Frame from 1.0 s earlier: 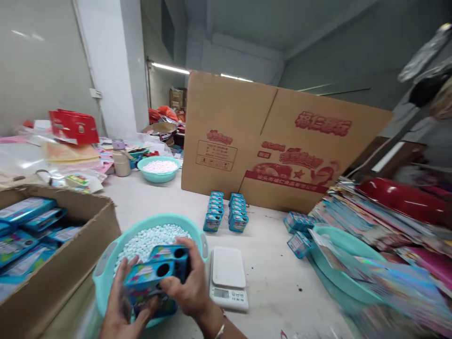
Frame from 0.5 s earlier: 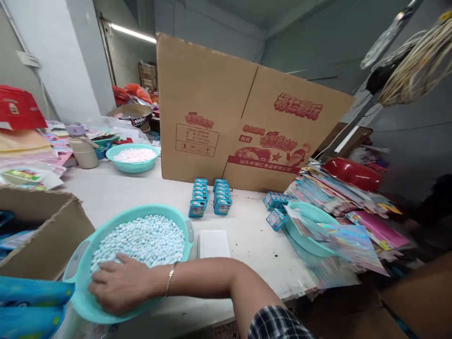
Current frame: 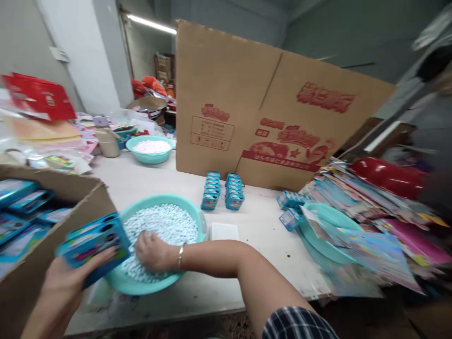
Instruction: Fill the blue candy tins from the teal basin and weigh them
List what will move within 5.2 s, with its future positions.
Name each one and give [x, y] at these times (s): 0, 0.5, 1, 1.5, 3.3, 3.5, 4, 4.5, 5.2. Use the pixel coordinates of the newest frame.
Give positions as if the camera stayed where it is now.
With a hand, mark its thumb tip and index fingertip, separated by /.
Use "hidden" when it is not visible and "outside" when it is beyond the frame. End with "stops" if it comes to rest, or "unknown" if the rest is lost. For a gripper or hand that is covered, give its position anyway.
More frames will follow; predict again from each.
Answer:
blue candy tin: [158, 235] [154, 234] [151, 232] [153, 226] [154, 240] [160, 234] [155, 222] [154, 215] [154, 219]
blue candy tin: [154, 246] [155, 243] [152, 239] [148, 233] [154, 249] [161, 242] [148, 227] [149, 223] [153, 228]
right hand: [141, 256]/[141, 246] [173, 217]/[175, 208] [160, 211]/[157, 211] [154, 205]/[152, 208] [168, 224]/[168, 220] [162, 217]/[160, 224] [151, 201]/[151, 205] [154, 199]/[155, 205] [157, 202]/[156, 205]

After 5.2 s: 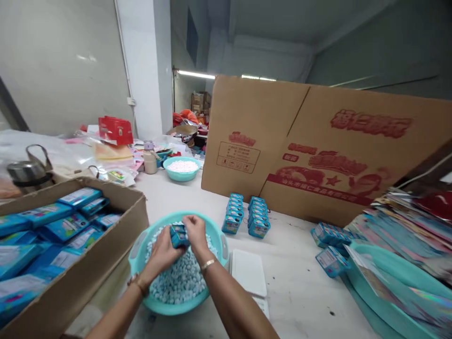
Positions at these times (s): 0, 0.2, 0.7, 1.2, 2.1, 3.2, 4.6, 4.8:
blue candy tin: [180, 231] [178, 227] [175, 235] [178, 235] [171, 258] [214, 271] [257, 259] [257, 259]
blue candy tin: [179, 240] [178, 235] [177, 243] [180, 246] [159, 267] [218, 284] [218, 303] [218, 305]
handful of pale blue candies: hidden hidden hidden hidden hidden [217, 231] [297, 267] [298, 260]
left hand: [183, 244]/[177, 230] [184, 243]/[178, 229] [185, 246]/[176, 229] [184, 249]/[176, 229] [166, 290]/[165, 247] [221, 279]/[214, 253] [221, 320]/[209, 299] outside/[190, 326]
right hand: [185, 215]/[184, 218] [185, 216]/[183, 217] [182, 218]/[180, 219] [193, 218]/[192, 219] [202, 241]/[199, 239] [214, 223]/[213, 224] [295, 258]/[296, 256] [298, 252]/[297, 250]

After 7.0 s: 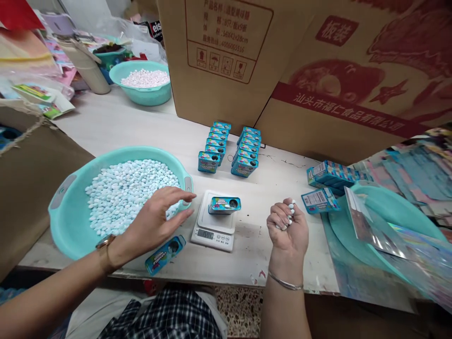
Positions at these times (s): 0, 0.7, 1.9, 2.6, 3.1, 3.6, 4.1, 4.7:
blue candy tin: [225, 204] [238, 188] [243, 173] [241, 175] [272, 181] stops
blue candy tin: [165, 254] [165, 254] [165, 254] [165, 254] [166, 258] [166, 261] [167, 265] [219, 210]
handful of pale blue candies: [290, 213] [290, 218] [298, 237] [303, 237] [322, 252] [283, 233] [256, 240] [281, 235]
left hand: [192, 210]/[197, 198] [235, 191]/[242, 183] [245, 176]/[249, 177] [245, 176]/[257, 171] [281, 182]/[295, 164] [170, 267]/[186, 240] [157, 277]/[178, 263] [216, 217]/[225, 182]
right hand: [290, 205]/[293, 203] [292, 208]/[292, 206] [301, 226]/[301, 226] [306, 227]/[305, 226] [324, 241]/[325, 241] [283, 225]/[287, 222] [257, 228]/[260, 224] [287, 227]/[284, 226]

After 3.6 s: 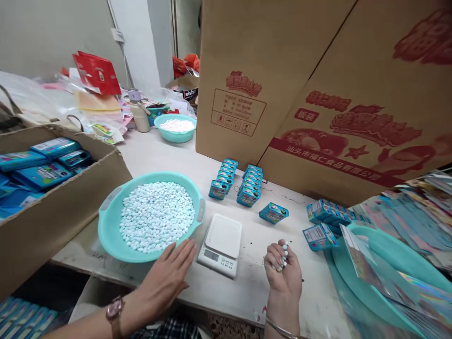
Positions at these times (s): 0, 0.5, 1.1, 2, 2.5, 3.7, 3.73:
blue candy tin: [183, 265] [183, 268] [228, 226] [231, 221] [233, 225] [232, 220] [232, 220]
handful of pale blue candies: [283, 256] [259, 257] [280, 254] [272, 238] [254, 214] [292, 251] [293, 252]
left hand: [182, 275]/[200, 249] [173, 278]/[195, 263] [226, 232]/[235, 203] [196, 247]/[197, 226] [238, 231]/[241, 219] [183, 227]/[183, 210] [184, 228]/[184, 211]
right hand: [283, 248]/[287, 246] [259, 245]/[262, 243] [284, 247]/[282, 246] [274, 228]/[274, 232] [262, 200]/[256, 205] [292, 243]/[295, 248] [292, 244]/[295, 248]

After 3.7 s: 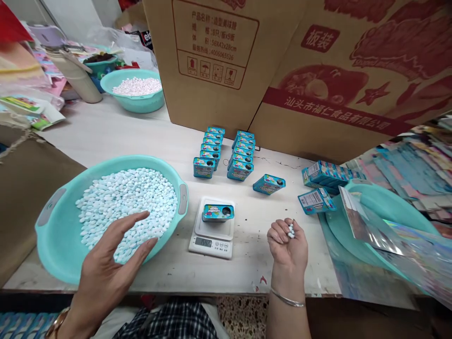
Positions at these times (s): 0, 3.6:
right hand: [290, 221]/[294, 226] [113, 192]/[120, 194]

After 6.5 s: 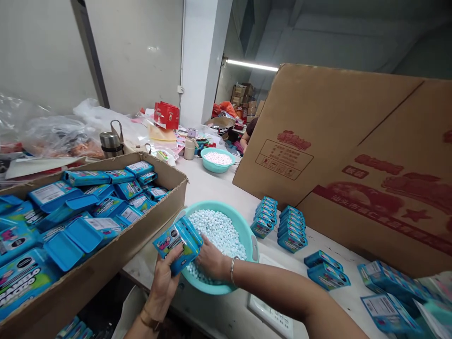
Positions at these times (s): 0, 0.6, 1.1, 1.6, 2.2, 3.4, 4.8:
pair of blue candy tins: [179, 244] [210, 239] [214, 237] [211, 229] [211, 225] [212, 235] [213, 230]
left hand: [181, 244]/[177, 236] [206, 251]/[212, 228] [212, 246]/[210, 219] [211, 241]/[205, 217] [210, 241]/[206, 217] [211, 245]/[207, 220] [215, 237]/[210, 214]
right hand: [193, 259]/[189, 252] [224, 225]/[225, 220] [222, 214]/[219, 214] [219, 209]/[218, 210] [218, 211]/[217, 213] [217, 216]/[215, 219] [221, 210]/[218, 211]

